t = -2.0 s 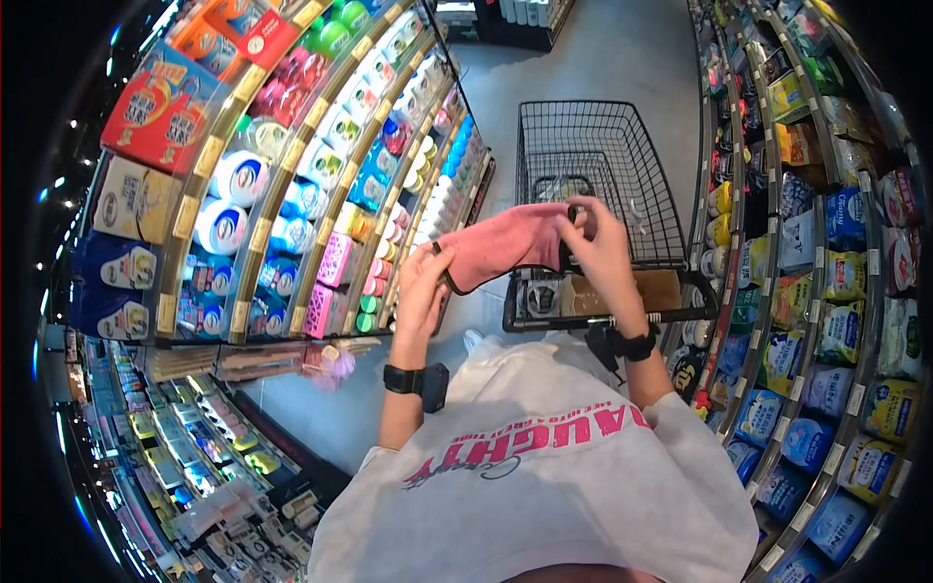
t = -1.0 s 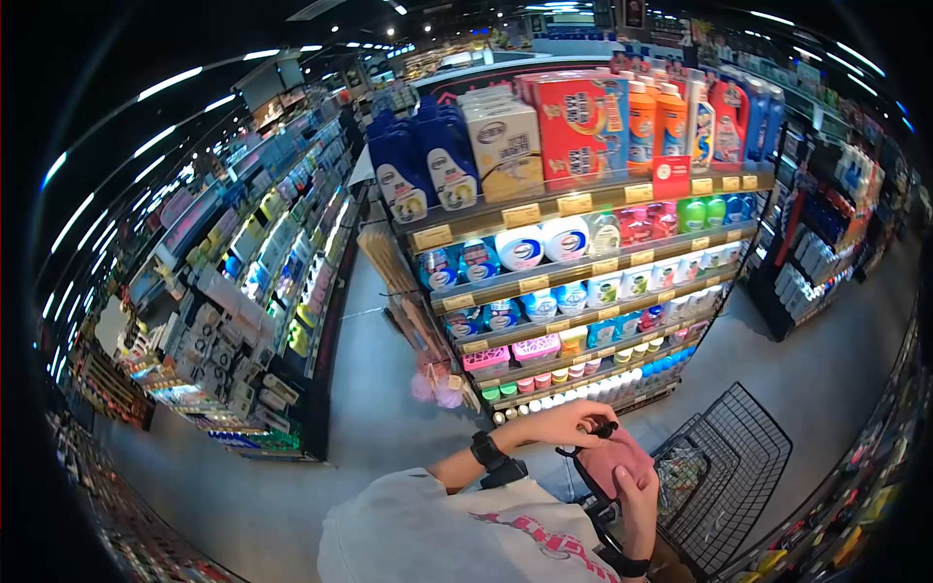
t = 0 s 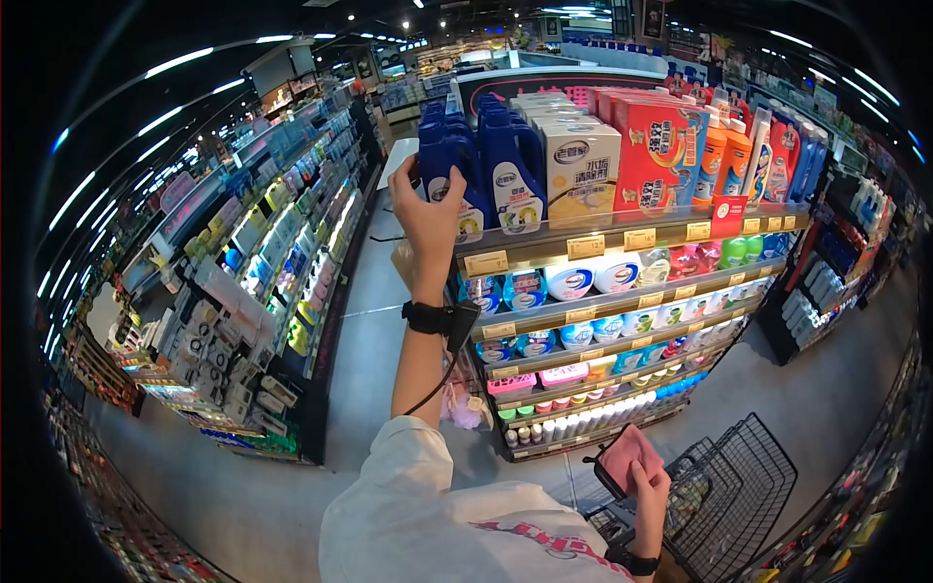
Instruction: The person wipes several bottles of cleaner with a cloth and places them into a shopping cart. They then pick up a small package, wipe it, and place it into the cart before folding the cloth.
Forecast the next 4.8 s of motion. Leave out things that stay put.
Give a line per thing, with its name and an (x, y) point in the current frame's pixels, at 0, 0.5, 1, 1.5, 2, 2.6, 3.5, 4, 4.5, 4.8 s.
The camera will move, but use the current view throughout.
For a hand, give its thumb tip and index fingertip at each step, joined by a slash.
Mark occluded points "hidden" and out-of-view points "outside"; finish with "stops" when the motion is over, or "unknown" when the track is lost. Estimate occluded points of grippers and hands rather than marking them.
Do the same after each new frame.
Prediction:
pink cloth with dark edge: (628, 459) (631, 464) (644, 449) (660, 426) (674, 411) (657, 403) (742, 497) outside outside (736, 570)
blue cleaner bottle: (452, 182) (445, 195) (460, 287) (603, 364) (609, 350) (613, 354) (752, 472) (705, 512) (672, 526) (679, 522)
left hand: (456, 169)/(418, 156) (460, 191)/(416, 180) (381, 241)/(430, 212) (582, 308)/(606, 315) (606, 321)/(607, 307) (620, 338)/(619, 318) (782, 477)/(786, 447) (715, 523)/(722, 510) (675, 535)/(683, 527) (682, 521)/(688, 514)
right hand: (637, 462)/(635, 457) (642, 467)/(640, 461) (660, 453)/(653, 443) (662, 431)/(644, 419) (676, 421)/(675, 390) (664, 411)/(663, 390) (747, 515)/(746, 490) outside outside outside/(743, 577)

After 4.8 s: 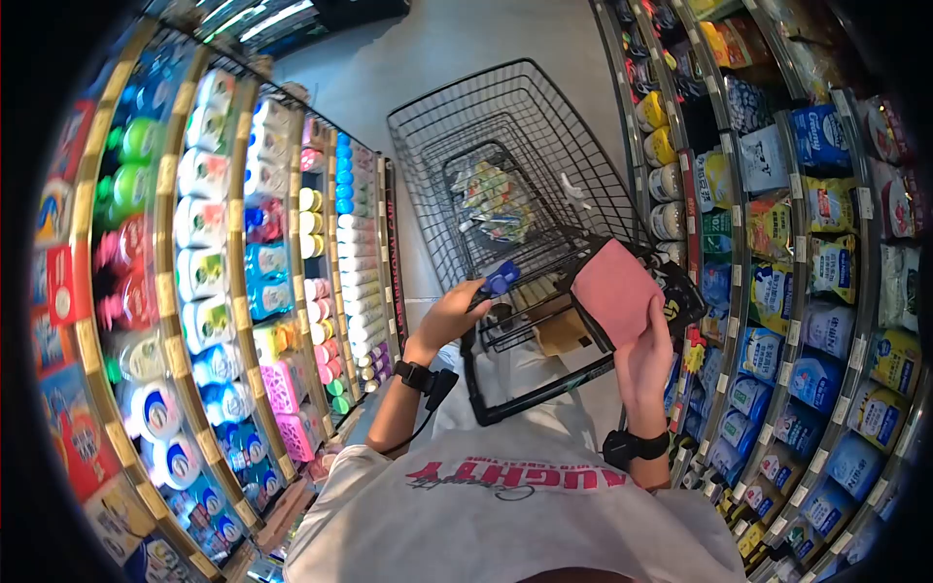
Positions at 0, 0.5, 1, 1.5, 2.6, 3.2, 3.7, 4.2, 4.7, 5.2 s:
pink cloth with dark edge: (615, 293) (370, 364) (283, 449) (297, 454) (243, 557) (330, 514) (525, 413) (704, 326) (693, 300) (671, 311)
blue cleaner bottle: (148, 563) (148, 563) (148, 563) (148, 572) outside (233, 445) (425, 457) (529, 230) (549, 256) (542, 262)
left hand: (489, 306)/(485, 283) (240, 496)/(227, 495) unknown
right hand: (660, 300)/(639, 277) (393, 362)/(375, 334) (283, 447)/(268, 427) (303, 457)/(284, 431) (242, 566)/(217, 537) (394, 532)/(346, 515) (570, 398)/(520, 360) (736, 342)/(719, 316) (724, 314)/(701, 295) (703, 322)/(683, 301)

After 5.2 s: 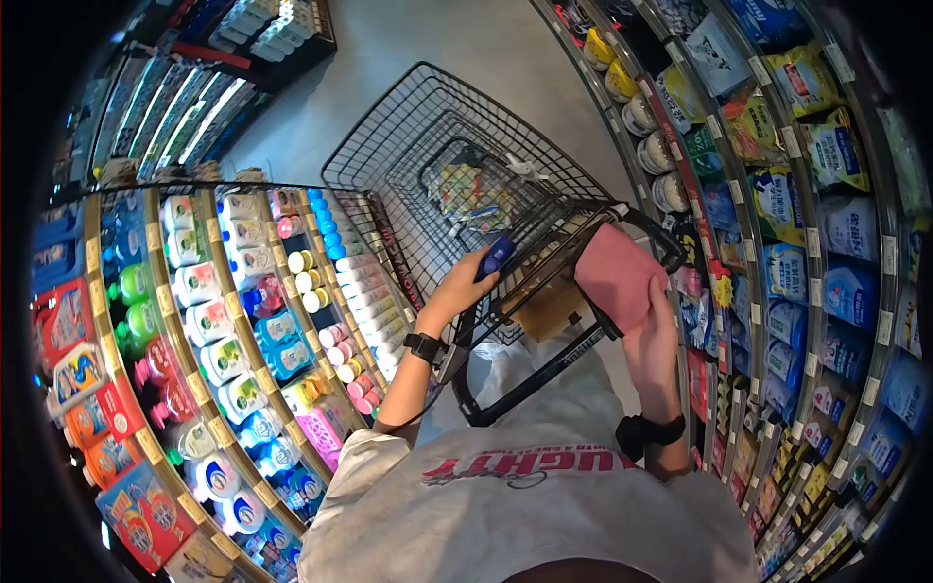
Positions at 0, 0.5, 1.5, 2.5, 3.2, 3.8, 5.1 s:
pink cloth with dark edge: (618, 277) (391, 364) (317, 466) (270, 510) (260, 565) (276, 559) (294, 533)
blue cleaner bottle: (496, 257) hidden hidden (434, 390) stops
blue cleaner bottle: outside outside outside (257, 500) (233, 496) (251, 507) (298, 508)
left hand: (498, 279)/(486, 248) (254, 542)/(236, 540) outside (226, 551)/(217, 539) (230, 552)/(227, 534) (249, 562)/(237, 541) (287, 564)/(253, 513)
right hand: (659, 280)/(634, 259) (409, 357)/(393, 342) (311, 469)/(304, 448) (269, 516)/(251, 496) (290, 572)/(253, 567) (307, 569)/(267, 559) (288, 542)/(265, 510)

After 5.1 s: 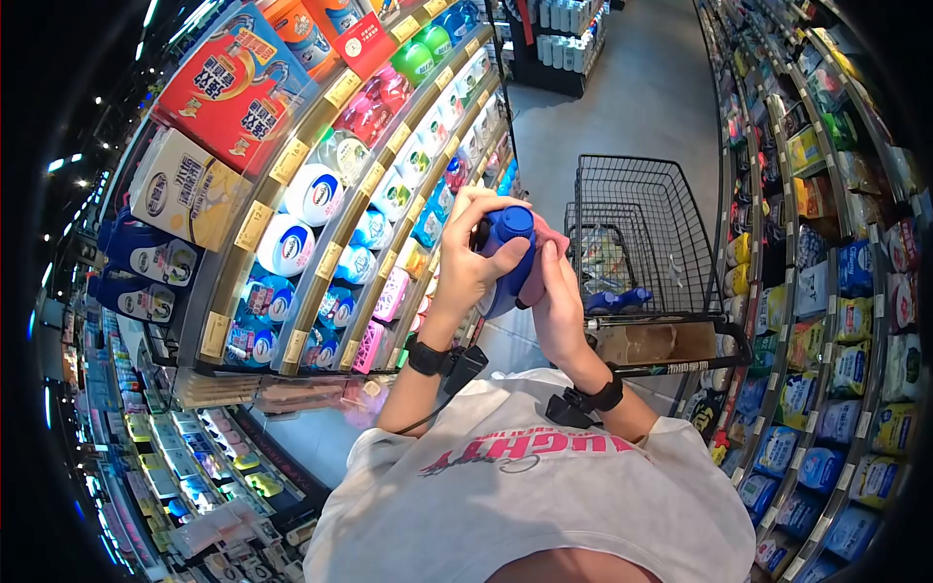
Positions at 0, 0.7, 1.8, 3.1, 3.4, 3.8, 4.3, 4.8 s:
pink cloth with dark edge: (544, 251) (542, 235) (538, 220) (539, 223) (533, 215) (524, 272) (566, 237) (597, 265)
blue cleaner bottle: (506, 259) (513, 250) (545, 255) (487, 261) (493, 258) (457, 232) (495, 222) (552, 223)
left hand: (534, 252)/(520, 203) (544, 239)/(520, 194) (544, 256)/(495, 203) (465, 223)/(465, 198) (474, 215)/(472, 194) (385, 179)/(396, 162) (514, 205)/(455, 161) (584, 227)/(578, 158)
right hand: (559, 242)/(523, 217) (553, 230)/(524, 214) (597, 198)/(557, 205) (548, 218)/(505, 210) (527, 250)/(525, 188) (526, 248)/(493, 239) (582, 229)/(550, 219) (626, 244)/(590, 238)

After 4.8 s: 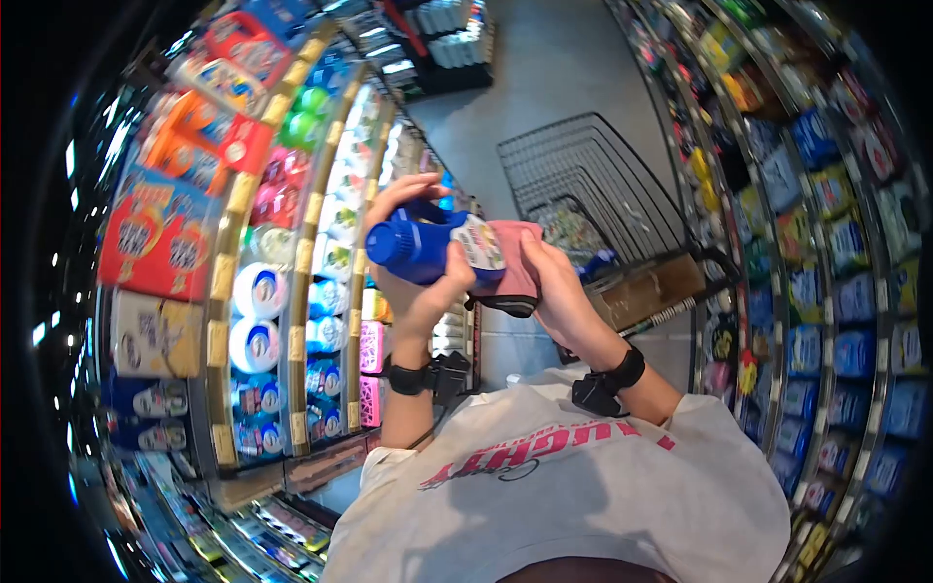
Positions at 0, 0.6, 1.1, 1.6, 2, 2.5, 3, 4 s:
pink cloth with dark edge: (510, 262) (696, 256) (690, 238) (653, 234) (510, 275) (427, 348) (431, 358) (266, 424)
blue cleaner bottle: (437, 248) (566, 209) (564, 253) stops
blue cleaner bottle: (149, 396) (149, 396) (149, 396) (149, 396) (149, 396) (146, 408) (143, 407) (253, 389)
left hand: (457, 243)/(416, 184) (579, 211)/(579, 171) (559, 258)/(581, 242) (551, 257)/(551, 241) (287, 364)/(269, 333) (120, 404)/(101, 426) (119, 395)/(102, 421) (233, 410)/(213, 403)
right hand: (530, 231)/(495, 239) (732, 257)/(710, 250) (719, 233)/(697, 235) (684, 222)/(664, 224) (539, 244)/(519, 250) (446, 320)/(433, 319) (454, 334)/(439, 326) (295, 450)/(254, 415)

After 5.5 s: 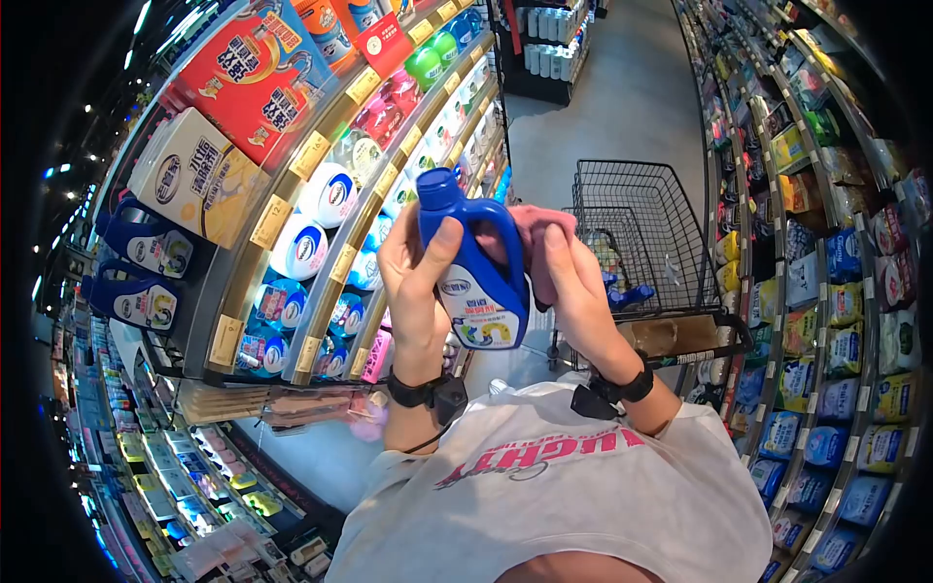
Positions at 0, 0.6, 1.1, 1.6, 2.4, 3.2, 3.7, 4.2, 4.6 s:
pink cloth with dark edge: (542, 245) (596, 227) (597, 203) (594, 228) (608, 239) (546, 212) (490, 253) (473, 246) (486, 330)
blue cleaner bottle: (474, 265) (533, 240) (542, 229) (505, 203) (563, 228) (490, 224) (448, 243) (437, 282) (423, 258)
left hand: (447, 220)/(443, 194) (541, 195)/(528, 168) (578, 212)/(545, 169) (461, 152)/(463, 134) (565, 185)/(543, 161) (453, 184)/(469, 178) (402, 208)/(427, 197) (405, 259)/(405, 233) (338, 255)/(373, 206)
right hand: (553, 231)/(508, 222) (621, 208)/(570, 202) (594, 230)/(591, 180) (598, 236)/(571, 206) (617, 230)/(579, 216) (541, 236)/(534, 180) (486, 298)/(479, 237) (477, 256)/(446, 222) (503, 263)/(467, 268)

